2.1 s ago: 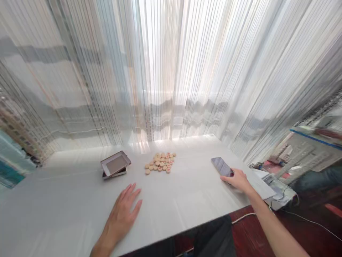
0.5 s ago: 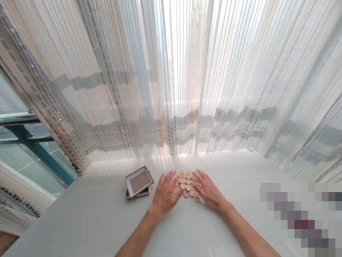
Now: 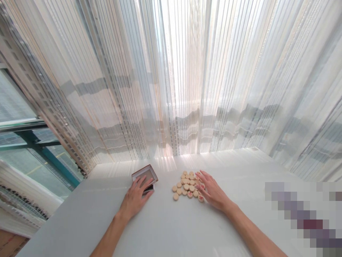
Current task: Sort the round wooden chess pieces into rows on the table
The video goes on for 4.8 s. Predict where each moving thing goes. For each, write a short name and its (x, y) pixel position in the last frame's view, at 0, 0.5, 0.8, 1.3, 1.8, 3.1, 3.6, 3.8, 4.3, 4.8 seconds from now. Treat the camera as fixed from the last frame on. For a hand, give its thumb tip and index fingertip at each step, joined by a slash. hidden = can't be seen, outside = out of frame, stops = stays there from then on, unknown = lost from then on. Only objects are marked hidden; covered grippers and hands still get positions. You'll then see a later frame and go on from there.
round wooden chess piece: hidden hidden hidden hidden hidden (197, 186) (212, 173) (212, 174) stops
round wooden chess piece: hidden hidden hidden hidden hidden hidden (187, 188) (187, 188) (177, 178) (174, 176)
left hand: (151, 190)/(152, 179) (164, 186)/(162, 172) (186, 194)/(184, 178) (189, 190)/(191, 185) (188, 189)/(188, 186) (188, 191)/(190, 188) (188, 191)/(189, 188) (187, 190)/(188, 187) (177, 179)/(176, 178) (174, 178)/(174, 178)
right hand: (198, 187)/(195, 174) (200, 182)/(197, 173) (202, 183)/(201, 173) (197, 188)/(192, 183) (192, 192)/(193, 193) (198, 188)/(196, 186) (213, 174)/(212, 171) (213, 175)/(212, 173) (213, 177)/(211, 177) (195, 193)/(190, 184)

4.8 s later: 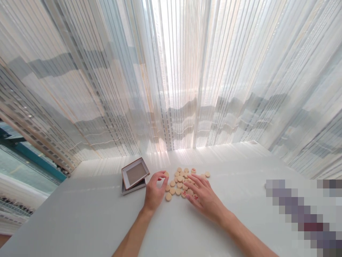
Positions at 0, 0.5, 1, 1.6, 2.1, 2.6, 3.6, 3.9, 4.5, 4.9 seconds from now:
round wooden chess piece: hidden hidden hidden (191, 187) (211, 170) (209, 178) hidden hidden hidden hidden
round wooden chess piece: hidden hidden hidden hidden hidden hidden hidden hidden (200, 184) (203, 190)
left hand: (166, 178)/(166, 178) (167, 178)/(168, 178) (168, 179)/(170, 178) (182, 195)/(182, 178) (182, 195)/(183, 179) (181, 194)/(181, 178) stops
right hand: (189, 194)/(184, 185) (190, 192)/(185, 186) (192, 190)/(187, 184) (192, 188)/(189, 187) (212, 172)/(210, 169) (209, 180)/(212, 180) (189, 190)/(184, 182) (188, 189)/(183, 180) (200, 185)/(200, 184) (204, 190)/(208, 192)

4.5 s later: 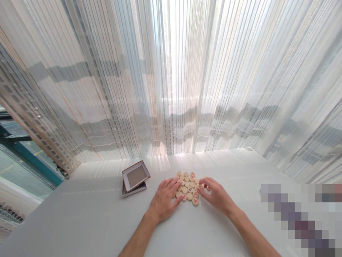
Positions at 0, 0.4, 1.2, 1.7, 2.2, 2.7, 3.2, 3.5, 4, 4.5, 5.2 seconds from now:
pile of round wooden chess pieces: (188, 187) (188, 187) (188, 187) (189, 189) (184, 181) (183, 180) (186, 181) (183, 179) stops
round wooden chess piece: (199, 187) (203, 193) (205, 193) hidden hidden hidden hidden hidden hidden hidden hidden
round wooden chess piece with red character: hidden hidden hidden hidden hidden hidden hidden (191, 190) (191, 190) (192, 191) (193, 198)
left hand: (182, 196)/(183, 182) (181, 195)/(183, 184) (183, 201)/(186, 200) (181, 207)/(178, 179) (183, 196)/(182, 171) (185, 197)/(184, 172) (188, 195)/(186, 172) (183, 196)/(184, 194) (186, 204)/(190, 201) (187, 206)/(189, 207) (186, 204)/(189, 205)
right hand: (200, 188)/(200, 187) (204, 193)/(208, 195) (201, 206)/(198, 178) (193, 211)/(190, 176) (186, 197)/(183, 171) (186, 182)/(185, 168) (196, 172)/(191, 167) (201, 184)/(199, 186) (199, 190)/(198, 188) (195, 198)/(192, 195) (194, 200)/(189, 198)

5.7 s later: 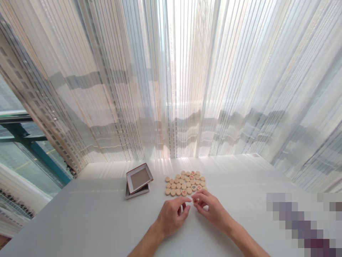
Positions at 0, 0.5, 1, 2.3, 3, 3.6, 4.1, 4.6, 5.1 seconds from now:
round wooden chess piece with red character: (194, 199) (194, 203) (190, 202) (191, 206) stops
left hand: (188, 207)/(192, 202) (187, 207)/(192, 201) (187, 209)/(189, 200) (190, 209)/(193, 207) (190, 211)/(193, 206) (191, 211)/(192, 205) (189, 212)/(193, 209) (190, 211)/(193, 206) (190, 211)/(192, 205)
right hand: (197, 203)/(192, 200) (196, 203)/(194, 205) (193, 201)/(193, 200) (191, 206)/(198, 204) stops

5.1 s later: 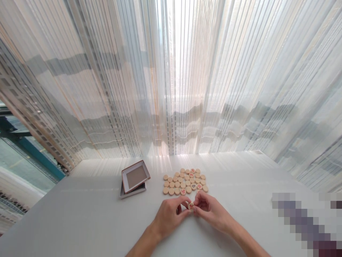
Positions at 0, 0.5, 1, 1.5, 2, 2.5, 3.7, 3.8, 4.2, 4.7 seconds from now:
round wooden chess piece with red character: (191, 207) (190, 205) (191, 207) (191, 207) (194, 208) (226, 205) (218, 203) (216, 203) hidden hidden
round wooden chess piece with red character: (192, 212) (192, 212) (192, 212) (192, 212) (192, 212) (192, 212) (192, 212) (192, 212) (192, 212) (191, 222)
right hand: (192, 205)/(197, 207) (191, 207)/(198, 206) (190, 204)/(198, 207) (193, 206)/(197, 206) (194, 205)/(197, 201) (228, 200)/(227, 202) (218, 203)/(217, 199) (217, 203)/(217, 199) (203, 208)/(197, 198) (199, 213)/(195, 204)

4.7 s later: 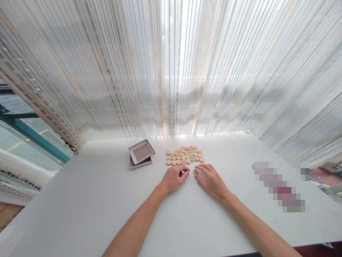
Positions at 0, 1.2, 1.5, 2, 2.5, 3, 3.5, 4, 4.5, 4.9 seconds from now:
round wooden chess piece with red character: (196, 171) (194, 160) (192, 163) (192, 162) (192, 165) (193, 165) stops
right hand: (198, 174)/(194, 169) (193, 171)/(190, 166) stops

